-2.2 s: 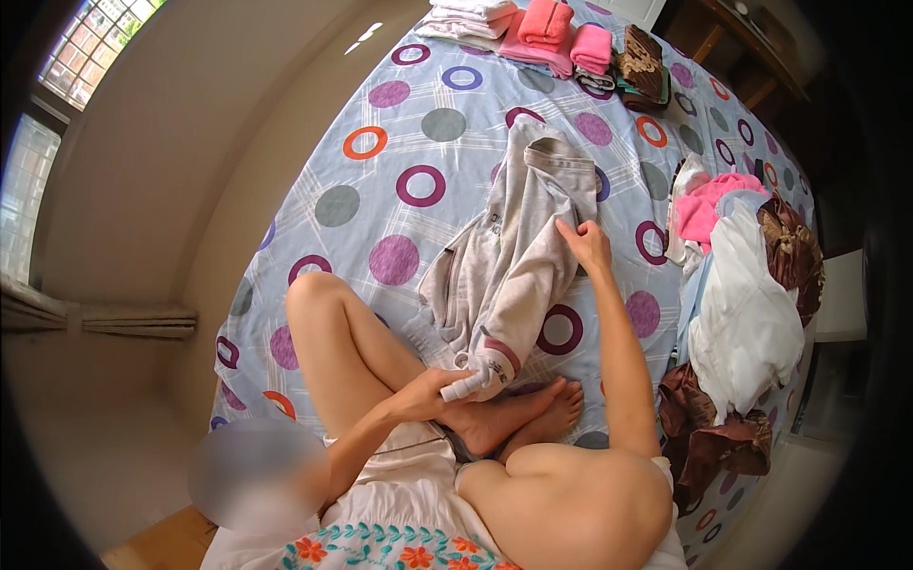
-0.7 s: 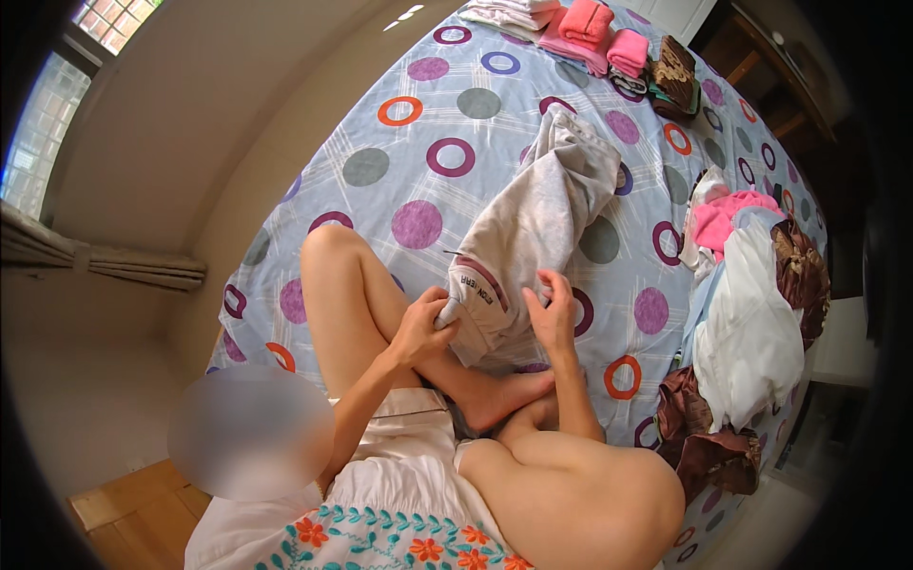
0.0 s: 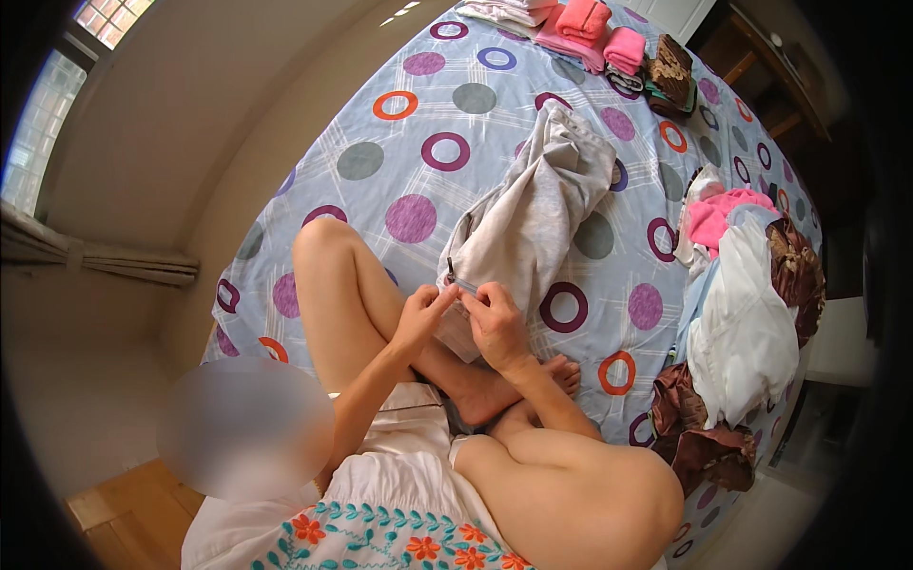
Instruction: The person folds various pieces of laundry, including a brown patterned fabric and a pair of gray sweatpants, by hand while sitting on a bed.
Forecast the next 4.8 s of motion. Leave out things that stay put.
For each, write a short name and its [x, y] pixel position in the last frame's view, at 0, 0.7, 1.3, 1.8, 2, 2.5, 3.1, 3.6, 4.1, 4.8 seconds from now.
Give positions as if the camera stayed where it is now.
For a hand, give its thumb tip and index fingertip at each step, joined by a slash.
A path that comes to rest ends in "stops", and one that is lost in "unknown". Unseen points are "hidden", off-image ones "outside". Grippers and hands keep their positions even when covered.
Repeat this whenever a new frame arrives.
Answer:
gray sweatpants: [528, 222] [529, 222] [530, 226] [547, 201] [565, 196] [694, 107] [631, 98] [597, 42] [647, 127] [659, 145]
left hand: [455, 293]/[455, 300] [448, 284]/[457, 290] [449, 318]/[444, 306] [501, 250]/[494, 223] [541, 235]/[543, 215] [663, 33]/outside unknown
right hand: [473, 308]/[464, 291] [487, 309]/[482, 295] [492, 299]/[495, 285] [536, 310]/[565, 283] [587, 275]/[595, 254] [800, 115]/[785, 75] [723, 194]/[683, 193] [722, 194]/[715, 180] [757, 243]/[750, 227] [733, 273]/[735, 268]

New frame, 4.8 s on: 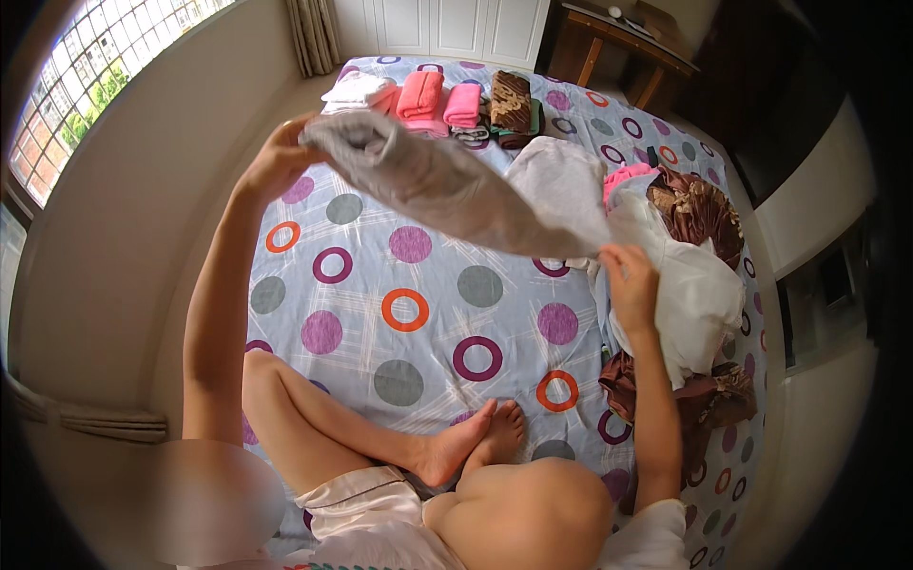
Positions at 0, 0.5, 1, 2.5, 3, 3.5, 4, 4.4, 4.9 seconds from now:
gray sweatpants: [471, 192] [448, 304] [427, 317] [413, 313] [413, 321] [421, 309] [417, 311] [426, 307] [413, 305]
left hand: [322, 157]/[337, 131] [306, 309]/[322, 299] [300, 316]/[305, 311] [437, 318]/[419, 284] [390, 336]/[368, 304] [408, 343]/[390, 310] [428, 381]/[431, 364] [423, 381]/[428, 372] [450, 357]/[450, 327]
right hand: [605, 255]/[606, 249] [510, 355]/[513, 354] [446, 366]/[447, 367] [476, 288]/[489, 260] [481, 318]/[484, 292] [549, 289]/[560, 280] [535, 292]/[549, 289] [550, 271]/[549, 273] [527, 287]/[544, 282]

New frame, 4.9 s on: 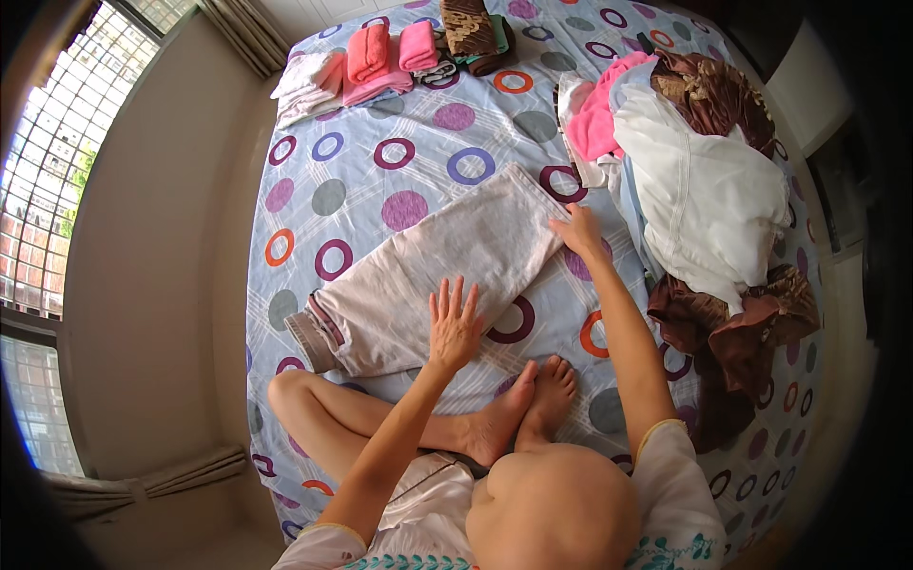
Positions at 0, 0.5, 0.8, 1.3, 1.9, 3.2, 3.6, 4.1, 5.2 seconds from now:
gray sweatpants: [431, 274] [443, 272] [437, 278] [463, 289] [432, 300] [428, 304] stops
left hand: [483, 321]/[475, 289] [460, 271]/[435, 242] unknown
right hand: [550, 220]/[568, 209] [547, 219]/[566, 207] [561, 207]/[566, 199] [600, 229]/[606, 226] [514, 260]/[513, 229] [545, 305]/[544, 298] [546, 306]/[545, 300] [501, 287]/[499, 258] [512, 284]/[509, 253]

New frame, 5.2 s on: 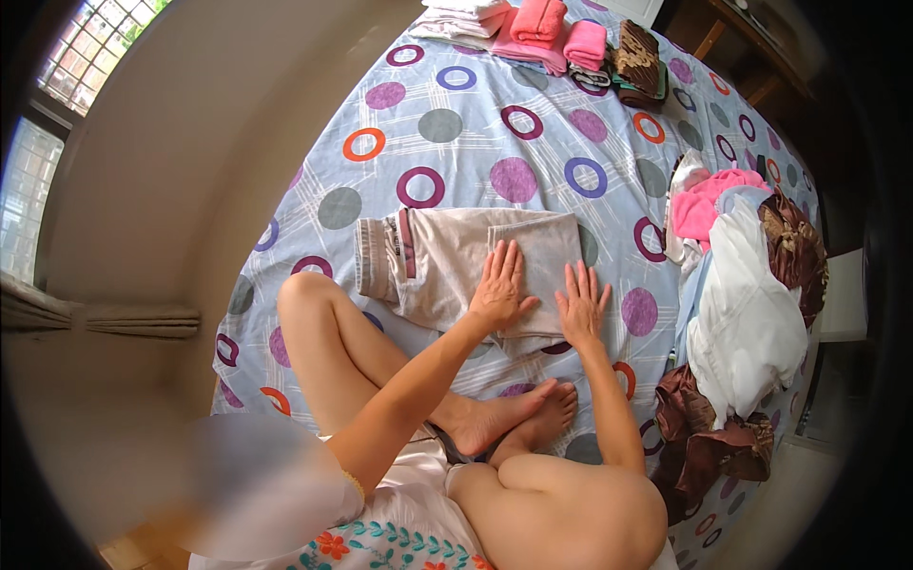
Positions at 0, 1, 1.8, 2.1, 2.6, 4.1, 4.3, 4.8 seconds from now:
gray sweatpants: [471, 271] [484, 274] [546, 275] [547, 272] [543, 274] [580, 284] stops
left hand: [537, 301]/[518, 252] [390, 249]/[378, 242] [461, 233]/[456, 217] [462, 230]/[458, 214] [466, 245]/[453, 222] [537, 310]/[532, 264] [517, 325]/[507, 300] [504, 324]/[502, 321]
right hand: [557, 298]/[569, 269] [573, 259]/[578, 262] [574, 287]/[598, 274] [590, 278]/[601, 272] [554, 271]/[585, 252] [581, 293]/[597, 270] [579, 267]/[590, 246] [561, 229]/[569, 224]

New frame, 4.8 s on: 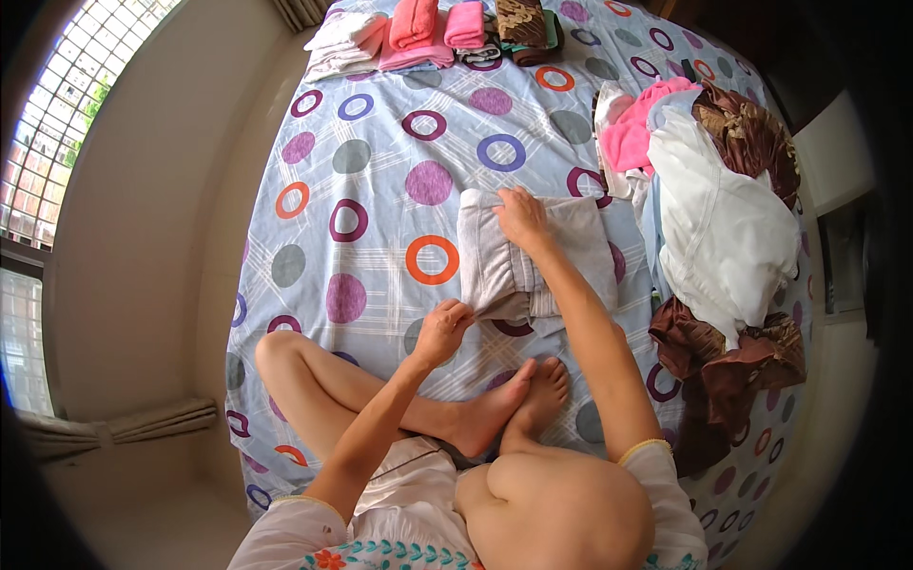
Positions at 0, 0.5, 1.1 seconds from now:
left hand: [470, 320]/[467, 317] [480, 268]/[475, 247] [503, 230]/[482, 193]
right hand: [495, 210]/[502, 202] [492, 242]/[503, 213] [545, 286]/[553, 266]

